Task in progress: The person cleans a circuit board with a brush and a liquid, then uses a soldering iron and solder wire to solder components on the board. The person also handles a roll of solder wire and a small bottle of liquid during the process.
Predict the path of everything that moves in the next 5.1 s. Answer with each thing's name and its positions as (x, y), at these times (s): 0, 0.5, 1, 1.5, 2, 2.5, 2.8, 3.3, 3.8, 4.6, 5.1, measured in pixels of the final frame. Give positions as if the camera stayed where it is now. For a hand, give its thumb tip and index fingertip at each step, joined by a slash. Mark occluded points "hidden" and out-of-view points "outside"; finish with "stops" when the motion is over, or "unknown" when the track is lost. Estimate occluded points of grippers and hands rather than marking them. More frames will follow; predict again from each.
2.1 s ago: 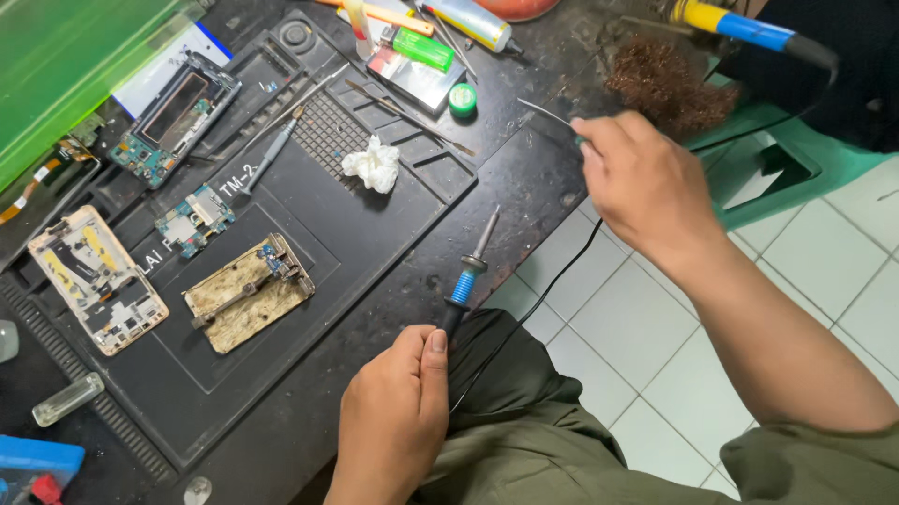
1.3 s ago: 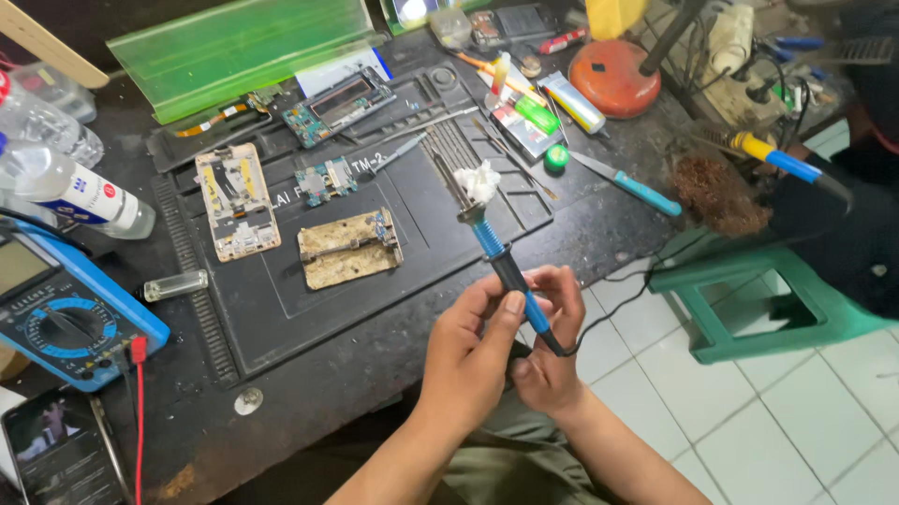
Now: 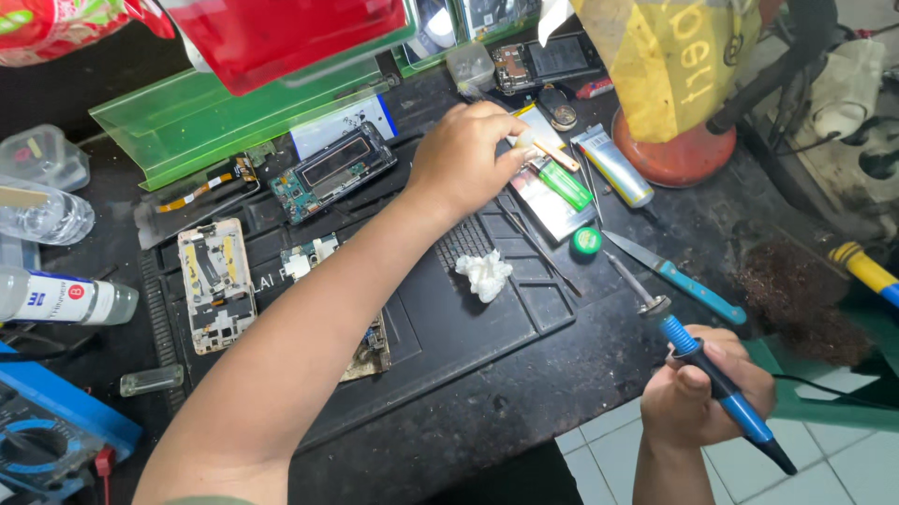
blue and black soldering iron: (684, 341) (555, 425) (519, 411) (507, 420) (503, 417) (502, 417) (500, 418) (500, 417) (510, 413) (547, 397) (646, 373)
small yellowish dropper bottle: (511, 142) (350, 348) (339, 396) (347, 407) (352, 404) (353, 405) (353, 405) (356, 403) (355, 401) (300, 351) (511, 123)
left hand: (525, 148)/(524, 140) (363, 338)/(354, 325) (352, 388)/(344, 377) (360, 396)/(350, 385) (363, 391)/(353, 384) (364, 389)/(353, 386) (364, 388)/(353, 385) (365, 390)/(356, 383) (363, 388)/(355, 381) (320, 347)/(312, 330) (512, 131)/(511, 130)
right hand: (695, 376)/(712, 357) (612, 464)/(597, 420) (561, 419)/(554, 402) (548, 420)/(541, 404) (543, 417)/(538, 406) (541, 415)/(538, 406) (538, 416)/(535, 405) (536, 417)/(536, 404) (552, 414)/(548, 400) (602, 405)/(580, 398) (705, 389)/(673, 376)

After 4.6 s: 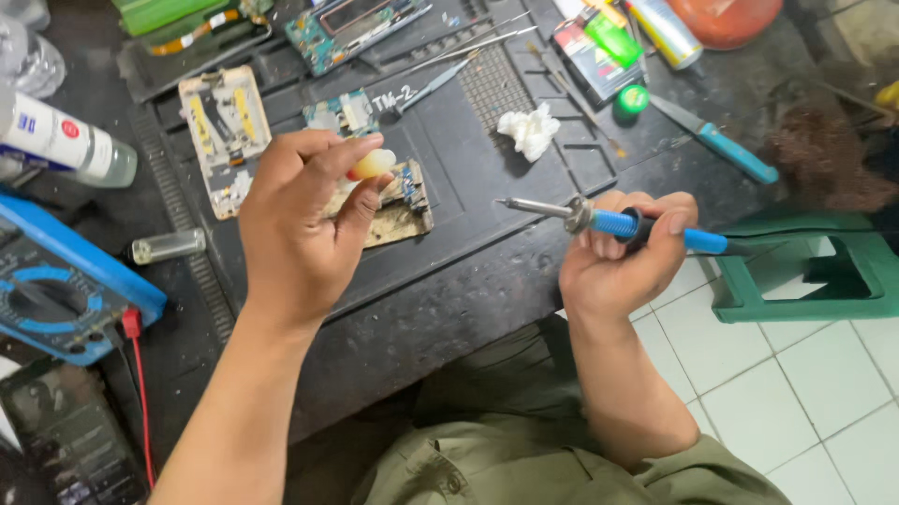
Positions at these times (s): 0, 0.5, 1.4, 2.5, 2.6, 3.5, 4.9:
blue and black soldering iron: (617, 224) (699, 216) (676, 208) (662, 193) (661, 191) (668, 173) (628, 176)
small yellowish dropper bottle: (369, 166) outside outside stops
left hand: (382, 174)/(383, 141) outside (471, 13)/outside (299, 180)/(267, 236) (318, 184)/(287, 237) (473, 239)/(485, 251) (642, 185)/(647, 174)
right hand: (685, 216)/(648, 225) (762, 219)/(721, 219) (692, 224)/(704, 215) (701, 193)/(699, 195) (701, 191)/(700, 188) (736, 227)/(690, 177) (674, 237)/(652, 211)

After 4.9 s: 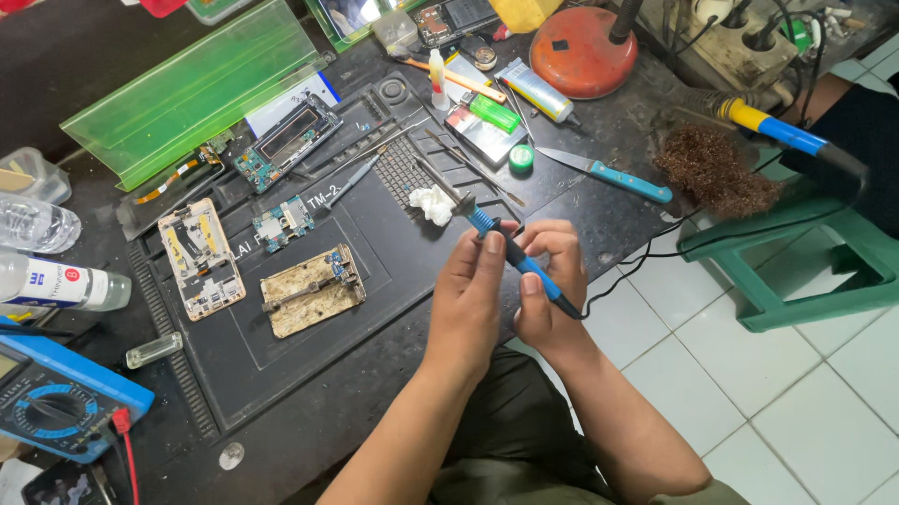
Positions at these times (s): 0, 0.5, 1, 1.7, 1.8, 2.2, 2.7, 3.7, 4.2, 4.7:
blue and black soldering iron: (487, 227) (513, 226) (509, 220) (509, 220) (507, 218) (502, 221) (532, 243) (544, 245) (552, 245) (647, 276)
left hand: (496, 234)/(513, 221) (539, 247)/(565, 244) (505, 222)/(536, 220) (512, 222)/(534, 208) (509, 219)/(531, 206) (491, 221)/(516, 202) (524, 243)/(543, 218) unknown
right hand: (527, 273)/(521, 251) (549, 260)/(537, 276) (550, 256)/(538, 273) (555, 257)/(538, 280) (554, 257)/(539, 281) (554, 260)/(537, 283) (558, 263)/(551, 236) (539, 255)/(545, 243) (550, 263)/(555, 247) (650, 263)/(621, 250)

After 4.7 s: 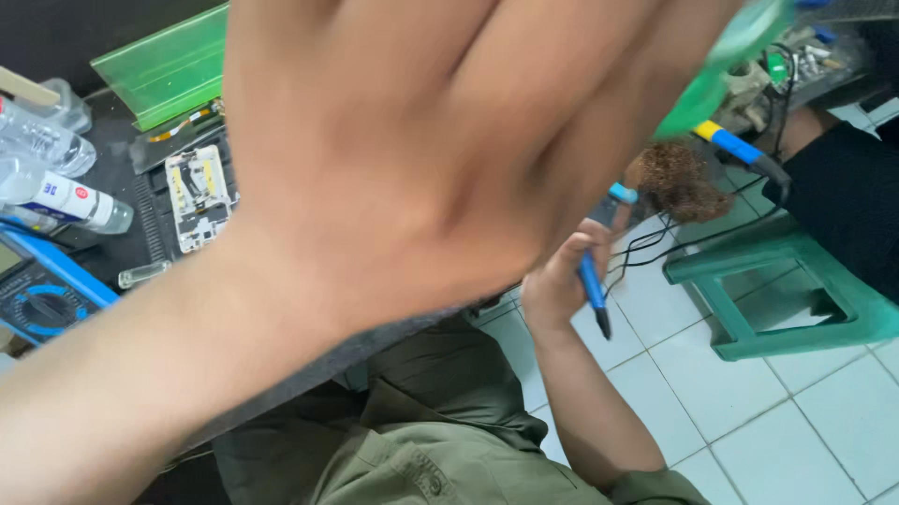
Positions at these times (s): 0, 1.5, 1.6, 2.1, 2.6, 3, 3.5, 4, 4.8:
blue and black soldering iron: (584, 252) (547, 186) (558, 184) (569, 161) (438, 203) (425, 211) (414, 204) (423, 235) (409, 223)
bright green solder wire spool: (723, 67) (473, 210) (488, 202) (524, 176) stops
pale green desoldering wick disc: hidden (399, 118) (377, 102) (321, 156) (322, 209) (357, 227) (360, 228) (371, 233) (361, 233)
left hand: (443, 75)/(478, 76) (402, 144)/(404, 97) (380, 136)/(377, 78) (322, 174)/(314, 130) (333, 221)/(311, 195) (351, 228)/(342, 219) (215, 264)/(226, 255) (84, 379)/(8, 386) (5, 394)/outside
right hand: (586, 238)/(568, 230) (472, 236)/(524, 217) (481, 224)/(530, 209) (518, 195)/(542, 175) (380, 271)/(426, 234) (364, 251)/(404, 238) (369, 248)/(409, 231) (384, 244)/(408, 229) (371, 245)/(399, 230)

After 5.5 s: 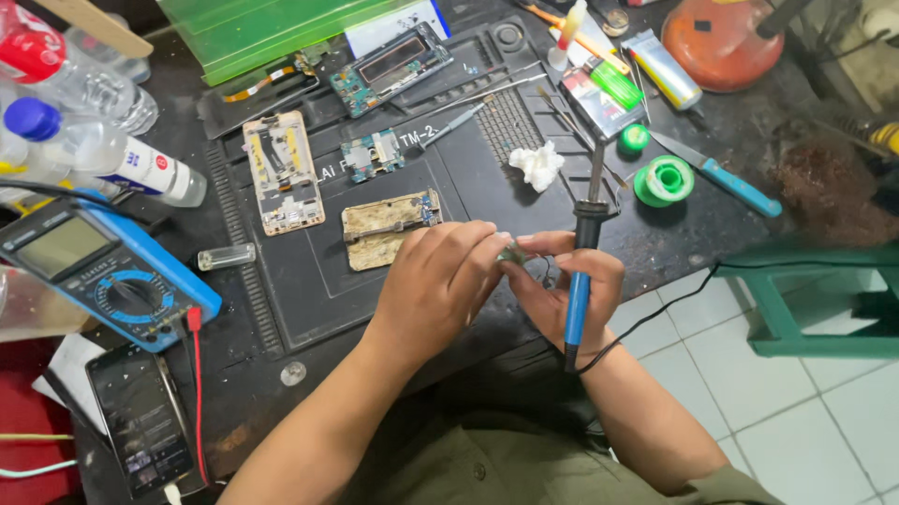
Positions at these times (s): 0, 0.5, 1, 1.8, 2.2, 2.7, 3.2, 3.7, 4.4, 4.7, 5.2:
blue and black soldering iron: (587, 234) (568, 241) (541, 250) (532, 230) (558, 221) (561, 213) (565, 214) (563, 215) (565, 222) (578, 223) (575, 222)
pale green desoldering wick disc: (513, 254) (495, 264) (483, 263) (485, 248) (484, 246) (485, 246) (491, 254) (496, 260) (499, 255) (495, 256) (491, 249)
left hand: (501, 260)/(503, 238) (493, 267)/(489, 246) (503, 270)/(477, 240) (491, 259)/(465, 234) (490, 259)/(468, 234) (490, 255)/(463, 233) (492, 265)/(468, 248) (493, 265)/(481, 257) (499, 262)/(486, 241) (496, 266)/(486, 243) (489, 259)/(480, 236)
right hand: (499, 264)/(560, 260) (495, 274)/(537, 268) (497, 300)/(515, 277) (504, 263)/(519, 256) (500, 258)/(532, 242) (505, 262)/(544, 237) (522, 263)/(558, 240) (524, 266)/(558, 241) (536, 263)/(555, 243) (518, 272)/(551, 243) (516, 266)/(556, 243)

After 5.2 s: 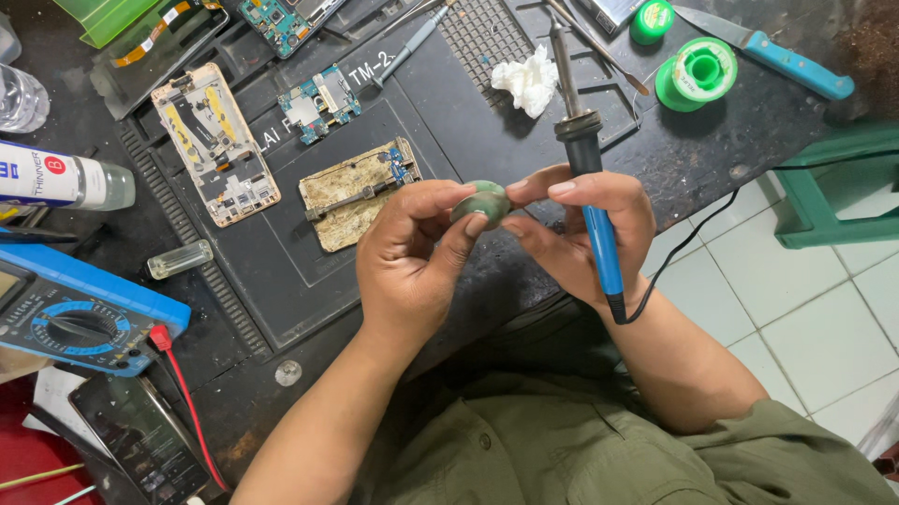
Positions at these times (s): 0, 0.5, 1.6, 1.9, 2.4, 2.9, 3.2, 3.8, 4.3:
blue and black soldering iron: (584, 154) (584, 185) (577, 166) (577, 157) (565, 158) (575, 147) (578, 144) (558, 150) (563, 144)
left hand: (480, 218)/(465, 190) (480, 210)/(461, 179) (462, 198)/(458, 165) (461, 204)/(446, 158) (464, 209)/(457, 168) (480, 216)/(464, 180) (471, 210)/(465, 175) (479, 213)/(459, 181) (475, 212)/(471, 189)
right hand: (515, 220)/(561, 187) (497, 232)/(538, 216) (499, 216)/(538, 199) (501, 214)/(543, 189) (504, 221)/(538, 191) (510, 209)/(551, 178) (510, 210)/(554, 173) (495, 215)/(531, 182) (498, 211)/(536, 176)

